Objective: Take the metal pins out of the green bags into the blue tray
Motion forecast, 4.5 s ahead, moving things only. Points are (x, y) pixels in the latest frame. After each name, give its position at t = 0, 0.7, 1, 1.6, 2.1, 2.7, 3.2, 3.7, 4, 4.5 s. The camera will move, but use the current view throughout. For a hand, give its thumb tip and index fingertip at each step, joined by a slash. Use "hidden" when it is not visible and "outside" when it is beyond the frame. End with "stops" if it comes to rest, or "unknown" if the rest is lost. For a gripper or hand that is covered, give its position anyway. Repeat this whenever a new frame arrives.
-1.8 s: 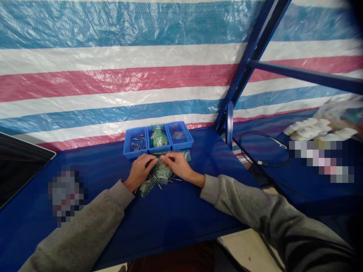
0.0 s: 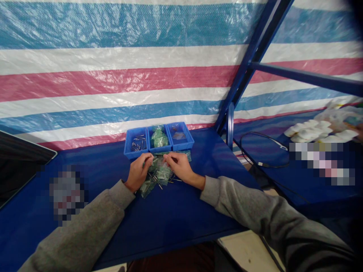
metal pin: hidden hidden hidden hidden hidden hidden (155, 157) (149, 145) hidden hidden
left hand: (152, 160)/(154, 159) (153, 160)/(154, 157) (154, 162)/(155, 158) (155, 163)/(156, 162) (155, 163)/(153, 168) (153, 163)/(156, 160) (153, 161)/(155, 157) (145, 151)/(148, 145) (142, 144)/(141, 142) (139, 180)/(136, 180)
right hand: (166, 156)/(166, 165) (162, 161)/(161, 161) (160, 163)/(159, 163) (165, 158)/(164, 161) (161, 162)/(161, 164) (163, 159)/(165, 166) stops

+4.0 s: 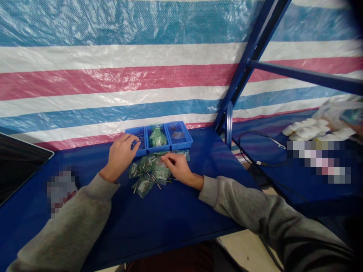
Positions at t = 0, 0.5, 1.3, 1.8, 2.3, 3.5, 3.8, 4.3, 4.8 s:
left hand: (140, 144)/(139, 142) (137, 180)/(134, 180) (147, 151)/(147, 150) (151, 157)/(152, 155) (153, 158)/(153, 157) (152, 162)/(150, 168) (156, 165)/(154, 166) (156, 166)/(153, 171) (157, 167)/(155, 170)

